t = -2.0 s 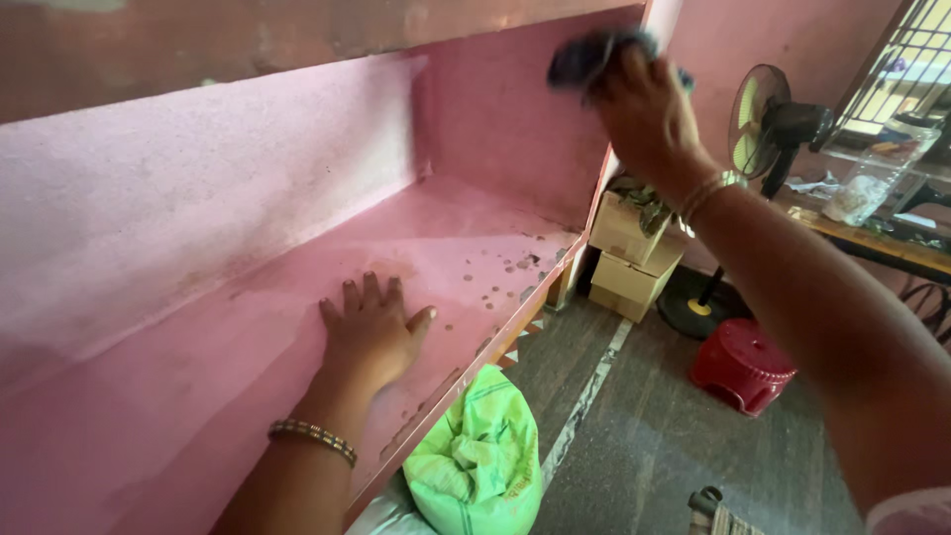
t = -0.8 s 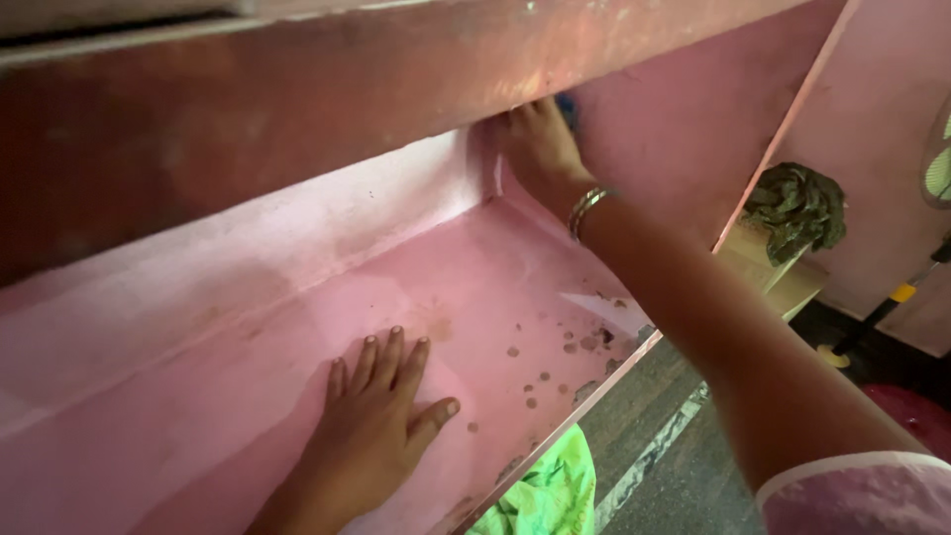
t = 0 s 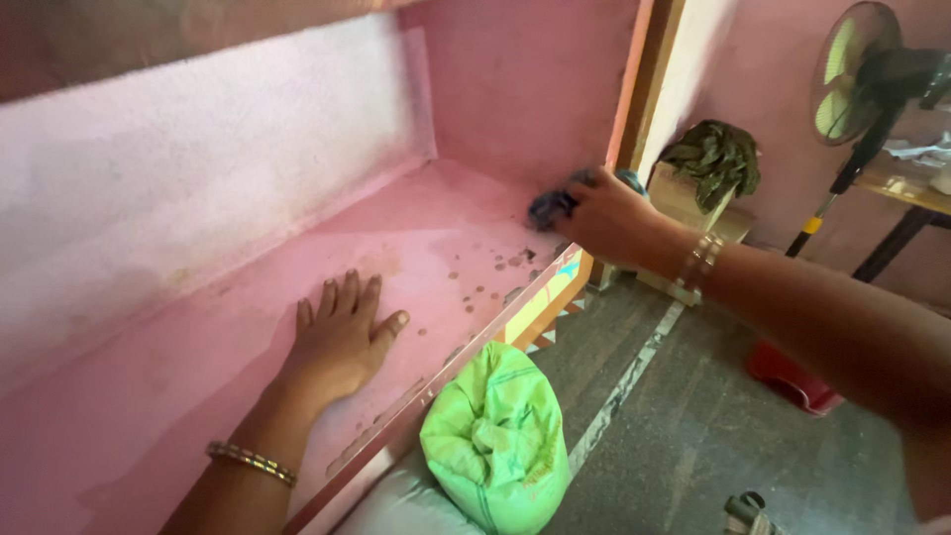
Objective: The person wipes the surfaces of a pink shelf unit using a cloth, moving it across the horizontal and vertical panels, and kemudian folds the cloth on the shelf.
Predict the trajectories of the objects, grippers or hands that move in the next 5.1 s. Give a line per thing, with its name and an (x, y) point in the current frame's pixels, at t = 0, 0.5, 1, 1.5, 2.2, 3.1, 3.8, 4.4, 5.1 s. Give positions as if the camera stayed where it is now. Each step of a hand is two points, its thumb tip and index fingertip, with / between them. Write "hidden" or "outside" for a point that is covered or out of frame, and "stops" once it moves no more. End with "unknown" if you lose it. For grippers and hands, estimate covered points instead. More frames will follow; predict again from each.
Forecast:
blue patterned cloth: (572, 199) outside (665, 52) (642, 138) (617, 215) (607, 209) (507, 339) (613, 226) outside
left hand: (399, 319)/(372, 276) (392, 330)/(361, 283) (390, 353)/(361, 301) (395, 354)/(365, 298) (408, 343)/(376, 290) (425, 327)/(388, 277) (414, 341)/(379, 291) (401, 351)/(370, 294) (406, 360)/(374, 306)
right hand: (588, 238)/(570, 227) (695, 13)/outside (659, 85)/(667, 59) (643, 156)/(642, 139) (616, 231)/(618, 205) (599, 230)/(603, 211) (515, 362)/(507, 328) (612, 245)/(613, 221) outside

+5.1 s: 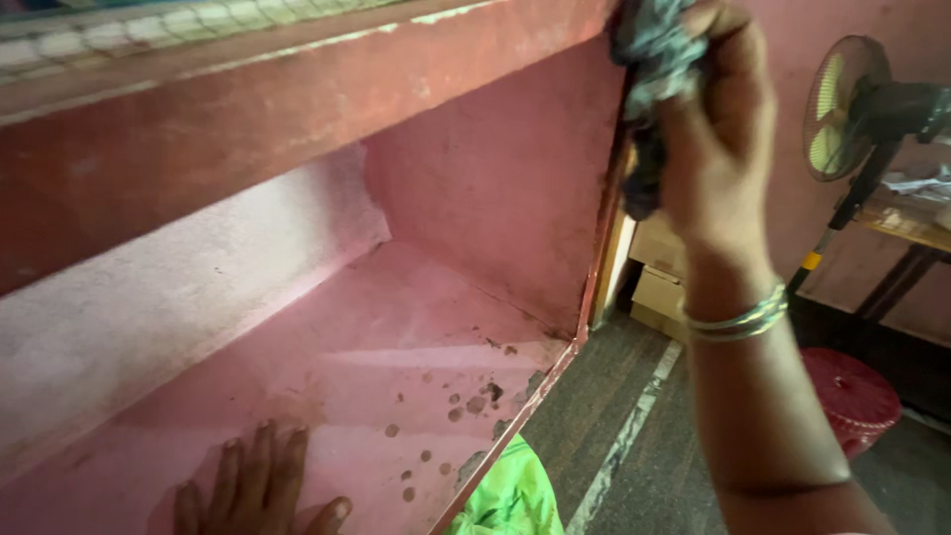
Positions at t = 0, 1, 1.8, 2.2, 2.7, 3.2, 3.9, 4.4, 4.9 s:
blue patterned cloth: (654, 71) hidden hidden outside (456, 330) outside (442, 258) (385, 244) (70, 469)
left hand: (337, 499)/(295, 436) (336, 497)/(294, 418) outside outside outside outside outside outside outside

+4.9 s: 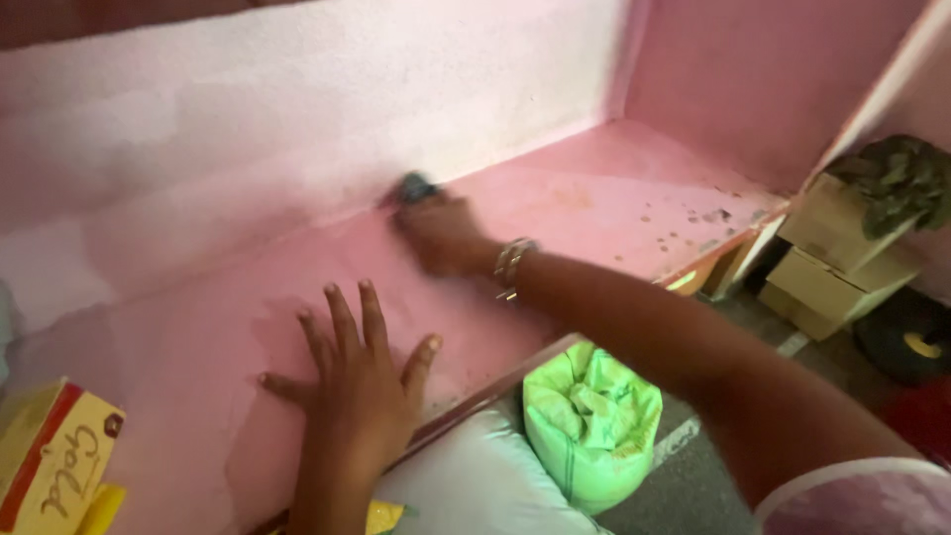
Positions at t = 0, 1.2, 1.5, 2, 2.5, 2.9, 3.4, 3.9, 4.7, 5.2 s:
blue patterned cloth: (418, 193) (625, 192) (494, 239) (737, 184) (646, 130) (595, 142) (520, 268) (566, 222) (519, 195) (285, 260)
left hand: (434, 344)/(363, 282) (453, 345)/(397, 295) (545, 277)/(491, 220) (595, 245)/(548, 195) (604, 248)/(554, 199) (601, 242)/(553, 185) (479, 136)/(443, 117) (499, 161)/(452, 140) (549, 195)/(525, 169) (320, 252)/(292, 235)
right hand: (428, 246)/(417, 239) (636, 227)/(622, 212) (525, 289)/(498, 250) (735, 206)/(728, 192) (645, 155)/(643, 154) (592, 173)/(586, 162) (549, 283)/(515, 272) (652, 187)/(635, 176) (644, 203)/(629, 193) (648, 197)/(637, 188)

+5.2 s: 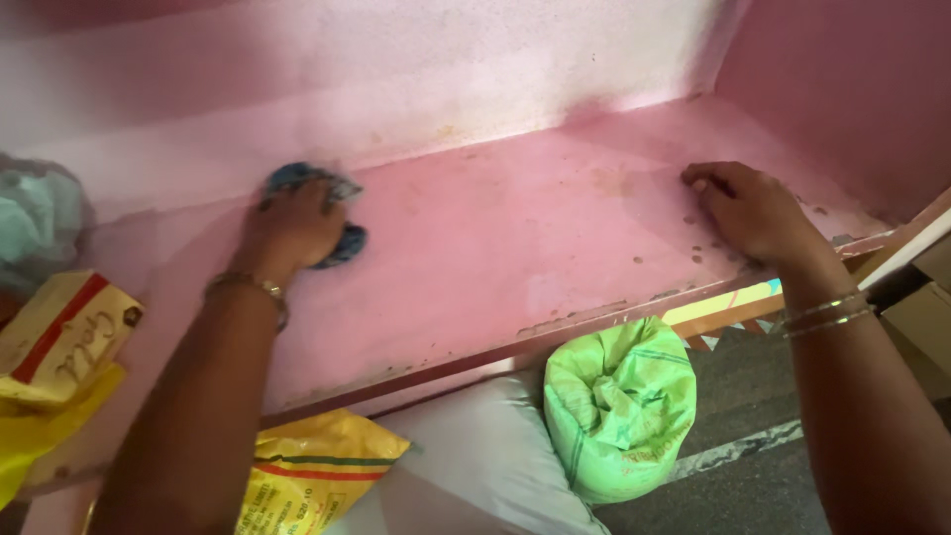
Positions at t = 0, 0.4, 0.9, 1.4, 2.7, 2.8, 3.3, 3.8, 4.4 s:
blue patterned cloth: (312, 208) (262, 279) (421, 242) (477, 181) (660, 159) (678, 178) (739, 196) (710, 130) (515, 168)
left hand: (339, 204)/(322, 184) (305, 279)/(273, 248) (470, 262)/(457, 216) (523, 193)/(509, 161) (705, 171)/(701, 140) (720, 196)/(715, 166) (784, 211)/(791, 177) (748, 140)/(740, 125) (550, 176)/(535, 161)
right hand: (701, 187)/(693, 175) (690, 195)/(686, 182) (688, 199)/(681, 181) (689, 187)/(687, 182) (855, 164)/(836, 174) (852, 164)/(838, 173) (871, 160)/(847, 172) (810, 171)/(810, 180) (806, 169)/(805, 176)

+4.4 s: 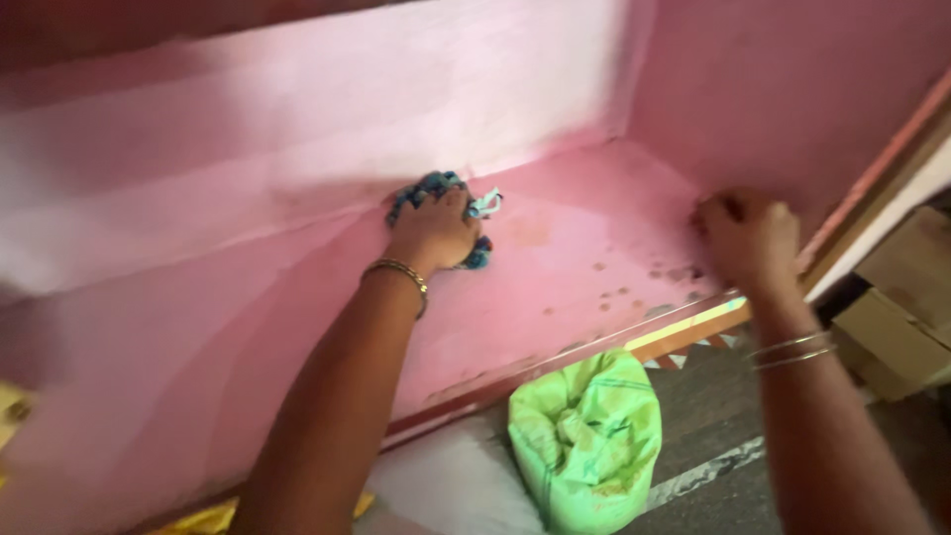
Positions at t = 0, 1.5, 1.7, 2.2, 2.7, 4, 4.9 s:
blue patterned cloth: (441, 213) (402, 248) (416, 228) (593, 281) (620, 186) (241, 276) (360, 361)
left hand: (475, 218)/(462, 204) (441, 254)/(434, 218) (452, 228)/(443, 200) (654, 309)/(641, 252) (662, 194)/(650, 172) (279, 277)/(270, 260) (419, 388)/(402, 325)
right hand: (704, 199)/(706, 204) (682, 215)/(695, 215) (683, 213)/(695, 216) (701, 220)/(703, 231) (728, 221)/(726, 225) (677, 218)/(693, 224) (695, 225)/(710, 230)

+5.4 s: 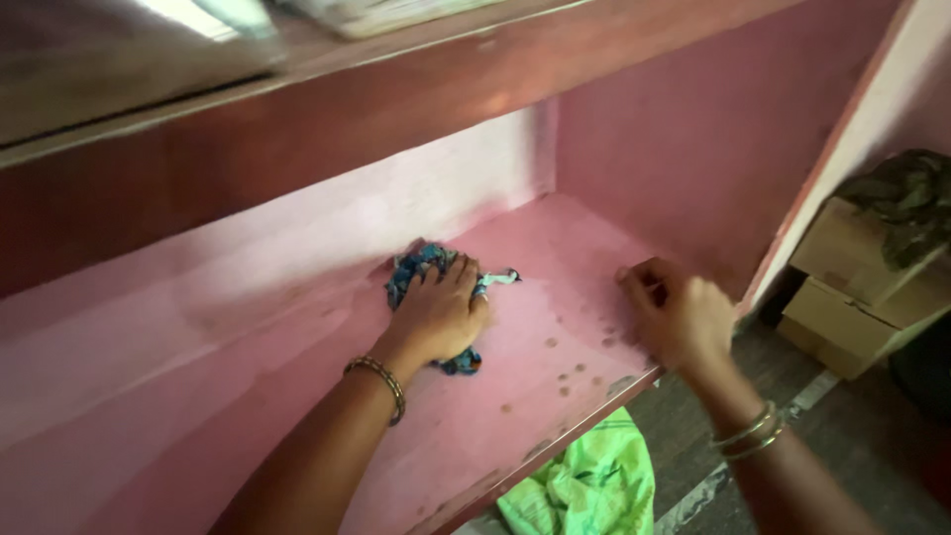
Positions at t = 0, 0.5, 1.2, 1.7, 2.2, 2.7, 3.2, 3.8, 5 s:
blue patterned cloth: (438, 294) (527, 302) (555, 226) (484, 254) (238, 377) (346, 464) (485, 393) (375, 180) (59, 367)
left hand: (479, 299)/(469, 262) (579, 315)/(564, 272) (596, 221)/(581, 196) (519, 250)/(504, 239) (281, 366)/(262, 350) (398, 445)/(383, 444) (518, 408)/(490, 321) (118, 314)/outside outside
right hand: (622, 274)/(634, 278) (642, 262)/(646, 274) (662, 268)/(669, 269) (654, 275)/(665, 277) (648, 268)/(657, 272) (637, 268)/(646, 265) (551, 326)/(459, 338) (360, 128)/(375, 130) (111, 377)/(83, 382)

